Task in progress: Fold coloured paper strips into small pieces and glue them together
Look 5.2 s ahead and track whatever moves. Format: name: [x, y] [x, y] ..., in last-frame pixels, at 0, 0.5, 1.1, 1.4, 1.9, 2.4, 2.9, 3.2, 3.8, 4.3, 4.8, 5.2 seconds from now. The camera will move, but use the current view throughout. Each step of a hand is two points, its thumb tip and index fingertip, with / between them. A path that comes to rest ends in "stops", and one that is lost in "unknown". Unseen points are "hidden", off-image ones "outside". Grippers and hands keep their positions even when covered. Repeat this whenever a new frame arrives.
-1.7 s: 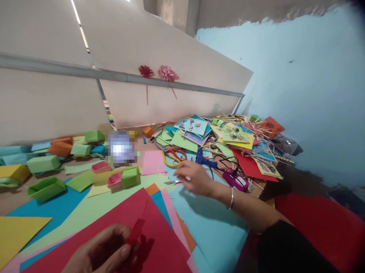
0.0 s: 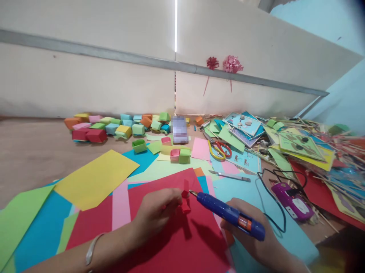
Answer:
small red paper strip: [185, 194] [186, 197] [186, 197] [186, 197] [187, 199] [186, 194] [186, 196] [187, 197] [187, 195] [192, 202] [184, 194] [180, 185]
blue hot glue gun: [229, 215] [222, 221] [220, 219] [219, 223] [227, 172] [207, 168] [207, 170] [204, 171] [205, 169] [200, 172] [220, 166] [216, 202]
left hand: [179, 198]/[179, 211] [178, 200]/[179, 214] [178, 208]/[179, 220] [179, 205]/[181, 216] [177, 202]/[175, 203] [177, 198]/[178, 200] [183, 200]/[183, 205] [186, 201]/[186, 205] [181, 197]/[180, 199] [182, 201]/[188, 207] [176, 197]/[177, 207] [176, 188]/[175, 194]
right hand: [224, 221]/[226, 227] [220, 220]/[228, 230] [220, 220]/[227, 229] [218, 220]/[227, 231] [208, 211]/[211, 189] [190, 194]/[195, 186] [191, 197]/[193, 188] [191, 196]/[194, 190] [190, 191]/[195, 187] [189, 197]/[194, 189] [203, 185]/[209, 184] [216, 203]/[230, 211]

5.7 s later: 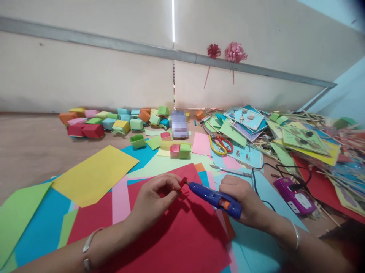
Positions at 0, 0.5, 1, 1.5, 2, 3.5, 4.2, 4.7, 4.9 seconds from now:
small red paper strip: [182, 184] [183, 185] [183, 184] [185, 193] [189, 196] [179, 183] [177, 181] stops
blue hot glue gun: [215, 199] [216, 198] [225, 185] [203, 172] [202, 164] [203, 176] [280, 134] [252, 140] [245, 148]
left hand: [177, 188]/[177, 194] [179, 190]/[179, 195] [181, 190]/[179, 191] [184, 196]/[181, 193] [187, 200]/[187, 204] [183, 185]/[182, 187] [184, 185]/[183, 183] [180, 178]/[180, 183] [177, 177]/[177, 184]
right hand: [213, 198]/[230, 206] [215, 199]/[230, 205] [218, 191]/[230, 197] [184, 195]/[191, 187] [187, 187]/[194, 185] [187, 191]/[191, 185] [281, 145]/[279, 134] [253, 151]/[257, 144] [243, 154]/[246, 145]

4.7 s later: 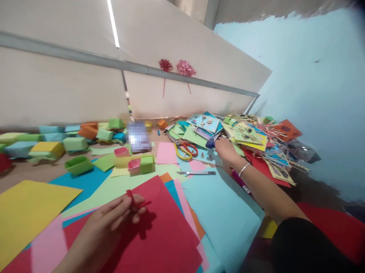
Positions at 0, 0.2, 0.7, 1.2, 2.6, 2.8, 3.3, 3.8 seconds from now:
small red paper strip: [136, 203] [136, 202] [138, 203] [144, 200] [145, 199] [147, 200] stops
blue hot glue gun: [212, 142] [207, 149] [210, 152] stops
left hand: [140, 195]/[142, 201] [136, 194]/[137, 202] [135, 197]/[138, 201] [146, 201]/[144, 205] [141, 198]/[140, 196] [145, 202]/[145, 197] [149, 204]/[145, 201] [150, 206]/[146, 202]
right hand: [214, 150]/[217, 144] [206, 155]/[207, 147] [149, 203]/[144, 207] [156, 197]/[149, 201] [149, 197]/[153, 198] [151, 196]/[154, 197] [153, 198]/[154, 198] [153, 199]/[152, 200]

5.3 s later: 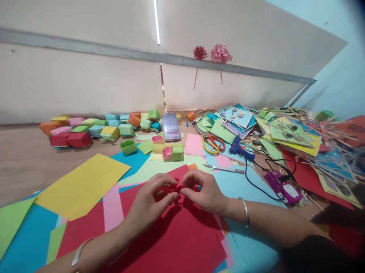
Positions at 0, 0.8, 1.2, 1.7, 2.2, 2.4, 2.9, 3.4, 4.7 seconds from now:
small red paper strip: [179, 188] [173, 188] [172, 186] [174, 187] [175, 187] [176, 187] [174, 191] [177, 192] [171, 181]
metal craft knife: [225, 169] [209, 169] [186, 189] [186, 189] [189, 190] [187, 190] [197, 190] [193, 195] [197, 194]
left hand: [176, 191]/[177, 189] [174, 191]/[169, 197] [172, 189]/[170, 194] [174, 189]/[172, 195] [175, 192]/[172, 198] [177, 193]/[174, 197] [179, 195]/[175, 194] [177, 194]/[175, 197] [173, 185]/[166, 185]
right hand: [181, 191]/[182, 187] [209, 172]/[205, 176] [182, 191]/[170, 186] [182, 191]/[171, 186] [185, 190]/[172, 186] [185, 189]/[173, 185] [185, 193]/[176, 183] [179, 192]/[177, 195] [183, 181]/[184, 181]

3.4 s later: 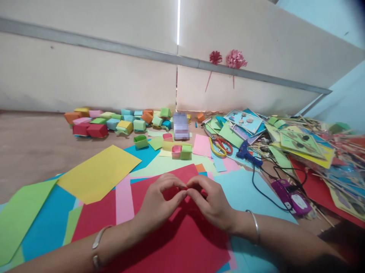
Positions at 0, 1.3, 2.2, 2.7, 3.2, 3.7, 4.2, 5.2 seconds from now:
small red paper strip: [187, 189] [183, 177] [183, 181] [184, 184] [186, 184] [187, 186] [187, 189] [189, 196]
metal craft knife: [204, 193] [208, 193] [198, 181] [202, 192] stops
left hand: [188, 191]/[185, 193] [184, 181]/[177, 181] [187, 185]/[186, 187] [184, 187]/[187, 190] [183, 186]/[186, 191] [184, 189]/[186, 194] [184, 188]/[185, 193] [192, 198]/[188, 200]
right hand: [189, 189]/[187, 192] [195, 178]/[194, 179] [197, 182]/[191, 174] [193, 190]/[180, 182] [193, 189]/[179, 182] [192, 190]/[179, 183] [196, 189]/[178, 182] [191, 195]/[194, 194]

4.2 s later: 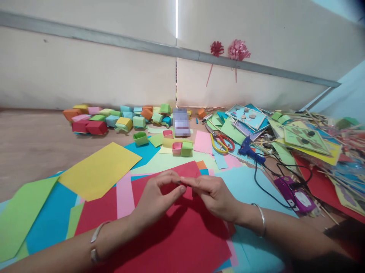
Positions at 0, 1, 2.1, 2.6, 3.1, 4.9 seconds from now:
metal craft knife: [204, 193] [202, 192] [236, 175] stops
left hand: [184, 186]/[185, 190] [193, 196]/[188, 198] [185, 193]/[190, 186] [188, 194]/[189, 191] [189, 194]/[191, 191] [201, 231]/[203, 232]
right hand: [196, 186]/[178, 180] [191, 192]/[195, 191] [193, 187]/[192, 192] [196, 186]/[188, 191] [195, 186]/[186, 190] [244, 157]/[240, 160]

